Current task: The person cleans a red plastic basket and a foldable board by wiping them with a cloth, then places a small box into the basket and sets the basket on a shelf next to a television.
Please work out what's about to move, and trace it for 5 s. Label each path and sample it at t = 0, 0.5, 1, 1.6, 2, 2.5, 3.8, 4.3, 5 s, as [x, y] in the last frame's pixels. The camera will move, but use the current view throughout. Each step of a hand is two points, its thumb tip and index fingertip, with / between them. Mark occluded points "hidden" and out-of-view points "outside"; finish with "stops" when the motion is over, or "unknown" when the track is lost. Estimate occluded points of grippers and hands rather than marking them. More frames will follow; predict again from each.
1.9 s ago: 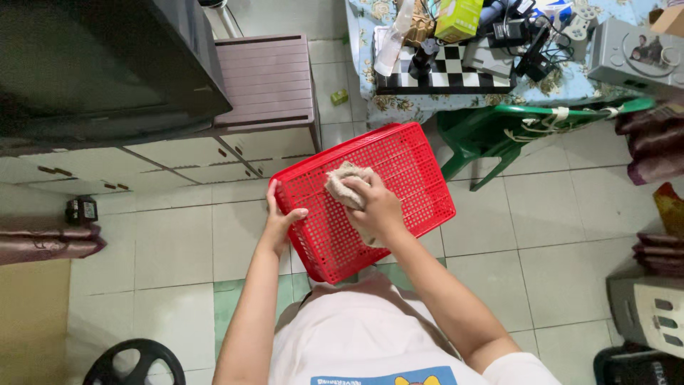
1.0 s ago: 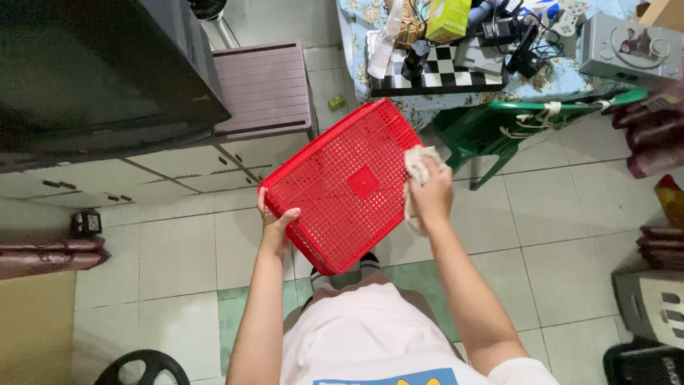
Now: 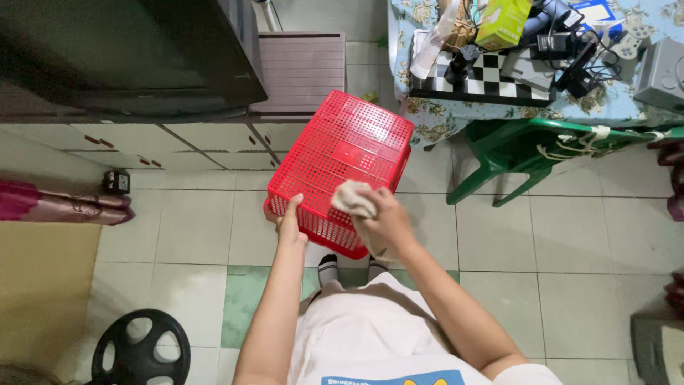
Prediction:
red plastic basket: [341, 171] [364, 156] [380, 144] [373, 129] [415, 178] [441, 186] [448, 184] [455, 189] [441, 160]
beige cloth: [356, 205] [406, 227] [380, 213] [392, 194] [399, 171] [363, 174] [346, 201] [364, 199] [357, 200]
left hand: [301, 197]/[268, 198] [289, 192]/[310, 194] [302, 208]/[289, 191] [320, 188]/[295, 158] [342, 193]/[333, 167] [349, 205]/[346, 184] [329, 178]/[336, 179] [341, 165]/[337, 154] [327, 154]/[326, 147]
right hand: [360, 217]/[360, 194] [406, 194]/[391, 180] [387, 178]/[381, 159] [395, 152]/[384, 145] [405, 160]/[427, 149] [356, 178]/[370, 160] [343, 208]/[338, 178] [372, 190]/[379, 171] [358, 200]/[359, 182]

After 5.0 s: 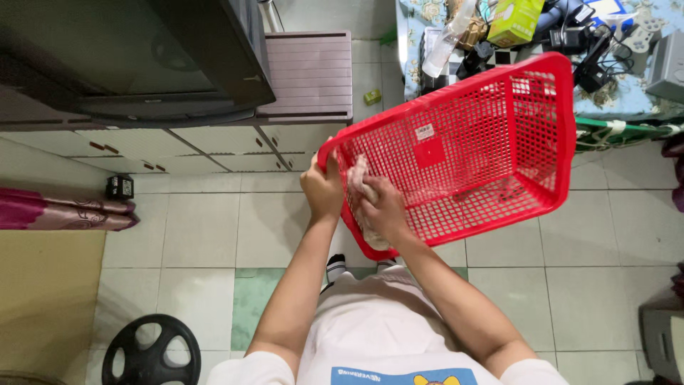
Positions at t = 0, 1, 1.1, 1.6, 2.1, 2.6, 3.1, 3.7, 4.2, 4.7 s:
red plastic basket: [449, 155] [466, 184] [453, 161] [441, 178] [429, 126] [429, 111] [412, 91] [454, 148] [414, 135] [400, 142]
beige cloth: [363, 198] [373, 193] [368, 209] [364, 230] [361, 210] [358, 188] [346, 182] [357, 202] [373, 191] [386, 196]
translucent spray bottle: [444, 45] [444, 45] [444, 45] [444, 45] [444, 45] hidden hidden [386, 29] [325, 49] [325, 49]
left hand: [333, 153]/[330, 145] [361, 157]/[353, 141] [347, 150]/[340, 137] [344, 141]/[336, 127] [384, 183]/[376, 148] [339, 173]/[329, 145] [330, 166]/[334, 160] [341, 186]/[343, 192] [318, 189]/[327, 199] [310, 194]/[319, 200]
right hand: [364, 198]/[365, 179] [372, 186]/[373, 169] [367, 210]/[363, 194] [347, 259]/[363, 220] [357, 205]/[371, 185] [371, 203]/[362, 184] [353, 202]/[346, 184] [346, 189]/[357, 160] [365, 186]/[375, 170] [378, 191]/[383, 175]

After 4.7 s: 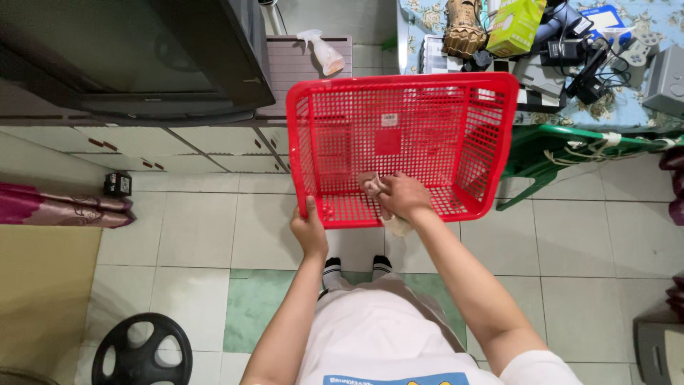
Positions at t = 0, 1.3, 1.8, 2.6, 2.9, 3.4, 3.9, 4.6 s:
red plastic basket: [400, 148] [424, 156] [419, 153] [378, 119] [342, 112] [449, 154] [365, 125] [367, 126]
beige cloth: [385, 201] [391, 206] [393, 204] [399, 201] [378, 198] [361, 214] [396, 207] [376, 218]
left hand: [309, 198]/[318, 204] [321, 188]/[325, 192] [322, 187]/[318, 182] [341, 185]/[337, 179] [353, 199]/[356, 189] [350, 210]/[353, 197] [343, 212]/[341, 202] [338, 194]/[345, 197]
right hand: [377, 196]/[382, 180] [392, 206]/[394, 194] [392, 202]/[398, 193] [401, 201]/[414, 186] [383, 203]/[430, 190] [362, 203]/[364, 186] [389, 191]/[397, 185] [370, 201]/[367, 189]

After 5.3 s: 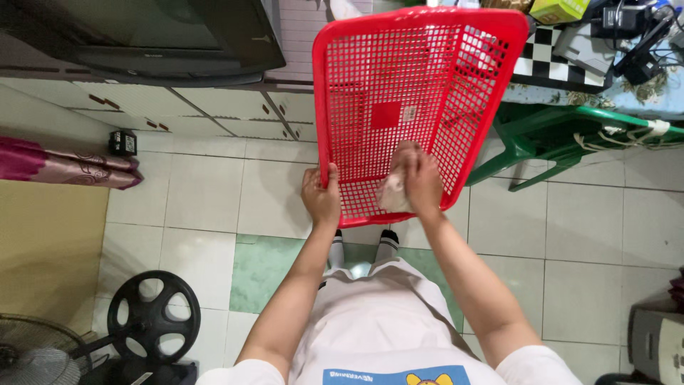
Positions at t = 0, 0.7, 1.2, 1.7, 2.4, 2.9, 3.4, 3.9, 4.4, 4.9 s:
red plastic basket: [408, 112] [392, 123] [409, 144] [387, 130] [432, 90] [448, 93] [461, 126] [428, 139] [396, 153] [381, 159]
beige cloth: [398, 182] [407, 191] [379, 211] [429, 187] [392, 184] [405, 180] [371, 201] [409, 192] [447, 184] [432, 173]
left hand: [337, 167]/[328, 170] [342, 187]/[343, 183] [342, 184]/[342, 172] [339, 187]/[338, 170] [378, 196]/[379, 179] [366, 183]/[359, 168] [350, 174]/[351, 174] [341, 182]/[340, 175] [321, 195]/[318, 182] [311, 202]/[308, 189]
right hand: [409, 161]/[414, 150] [409, 188]/[422, 185] [372, 216]/[376, 202] [439, 185]/[458, 164] [394, 192]/[419, 178] [414, 183]/[432, 162] [364, 179]/[359, 176] [409, 177]/[406, 175] [436, 187]/[447, 178] [435, 171]/[444, 156]

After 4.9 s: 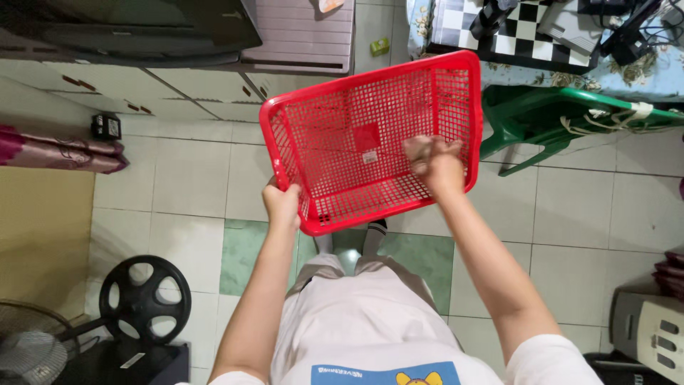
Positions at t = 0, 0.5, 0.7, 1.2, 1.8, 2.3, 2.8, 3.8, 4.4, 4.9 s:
red plastic basket: [372, 141] [367, 161] [379, 154] [429, 172] [425, 177] [440, 181] [422, 183] [450, 180] [424, 147] [422, 142]
beige cloth: [424, 156] [385, 191] [411, 175] [387, 139] [429, 141] [432, 143] [468, 153] [387, 129] [382, 175] [387, 174]
left hand: [301, 186]/[298, 173] [290, 198]/[287, 185] [307, 181]/[301, 174] [345, 174]/[327, 159] [337, 183]/[332, 174] [345, 180]/[346, 167] [332, 177]/[331, 161] [351, 173]/[349, 160] [329, 164]/[323, 153] [333, 170]/[328, 161]
right hand: [427, 154]/[438, 138] [391, 205]/[390, 194] [405, 180]/[415, 161] [374, 155]/[383, 141] [416, 154]/[428, 148] [428, 150]/[442, 148] [461, 159]/[474, 142] [385, 148]/[379, 127] [398, 198]/[387, 190] [381, 205]/[365, 177]

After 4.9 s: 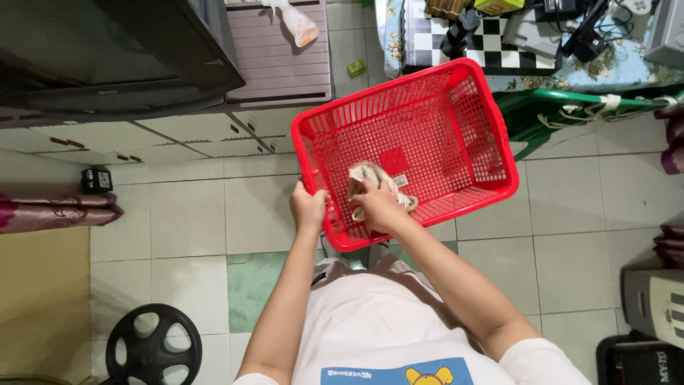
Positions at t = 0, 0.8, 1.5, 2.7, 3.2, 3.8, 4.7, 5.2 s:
red plastic basket: [404, 155] [403, 175] [398, 187] [414, 176] [440, 200] [381, 191] [299, 200] [305, 218]
beige cloth: [376, 189] [449, 144] [406, 195] [446, 146] [388, 167] [417, 160] [327, 80] [332, 95]
left hand: [324, 192]/[318, 185] [316, 185]/[313, 175] [320, 196]/[317, 182] [329, 199]/[329, 186] [341, 203]/[345, 184] [300, 202]/[303, 188] [255, 265]/[249, 257] [293, 293]/[282, 290]
right hand: [375, 220]/[356, 195] [441, 170]/[440, 130] [396, 221]/[395, 191] [442, 168]/[445, 145] [390, 185]/[386, 157] [415, 180]/[415, 160] [331, 86]/[331, 64] [321, 146]/[315, 138]

